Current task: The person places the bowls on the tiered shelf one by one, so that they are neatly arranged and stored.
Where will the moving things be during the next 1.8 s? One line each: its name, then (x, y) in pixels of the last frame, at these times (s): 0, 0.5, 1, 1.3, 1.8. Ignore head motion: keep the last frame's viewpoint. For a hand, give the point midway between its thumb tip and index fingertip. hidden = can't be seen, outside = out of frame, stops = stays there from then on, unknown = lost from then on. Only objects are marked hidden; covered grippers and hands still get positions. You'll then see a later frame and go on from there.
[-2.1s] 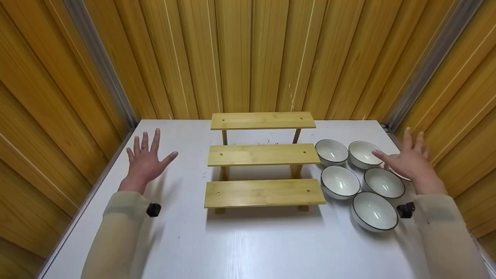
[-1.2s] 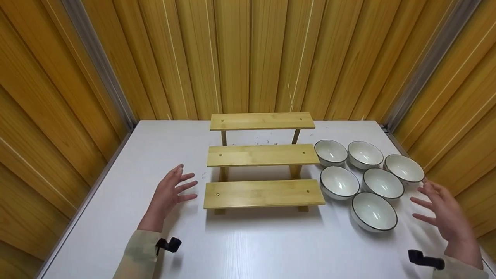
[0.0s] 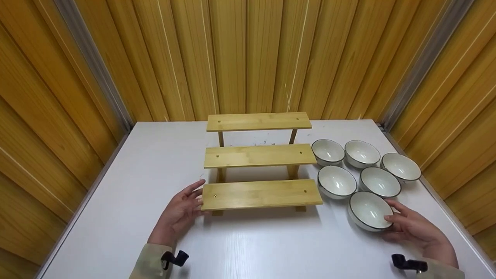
white bowl with dark rim: (370, 212) (370, 213) (374, 196) (363, 179) hidden
right hand: (389, 212) (389, 213) (393, 198) (383, 181) unknown

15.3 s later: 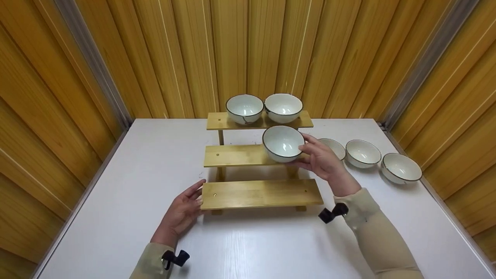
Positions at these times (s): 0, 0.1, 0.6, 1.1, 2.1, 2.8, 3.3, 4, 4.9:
white bowl with dark rim: (283, 144) (275, 143) (250, 144) stops
right hand: (302, 142) (294, 141) (268, 142) (266, 142) (316, 156) (374, 171) (415, 182) (416, 175) (421, 175)

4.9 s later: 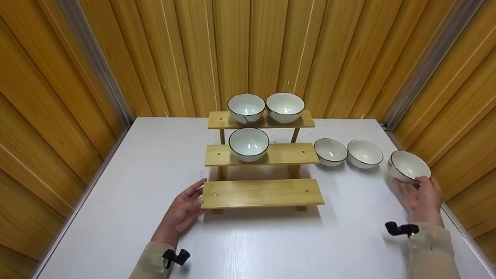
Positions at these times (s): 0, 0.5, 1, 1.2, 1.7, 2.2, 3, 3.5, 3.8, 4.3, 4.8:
white bowl with dark rim: (408, 167) (384, 157) (357, 145) (339, 143) (302, 142) (289, 143) stops

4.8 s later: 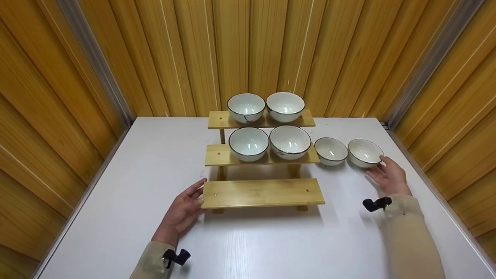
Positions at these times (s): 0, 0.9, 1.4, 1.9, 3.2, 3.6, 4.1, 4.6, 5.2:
white bowl with dark rim: (365, 153) (365, 155) (369, 154) (348, 164) (256, 187) (251, 187) stops
right hand: (387, 158) (382, 161) (387, 159) (368, 165) (273, 179) (268, 179) (270, 180) (290, 178) (344, 159)

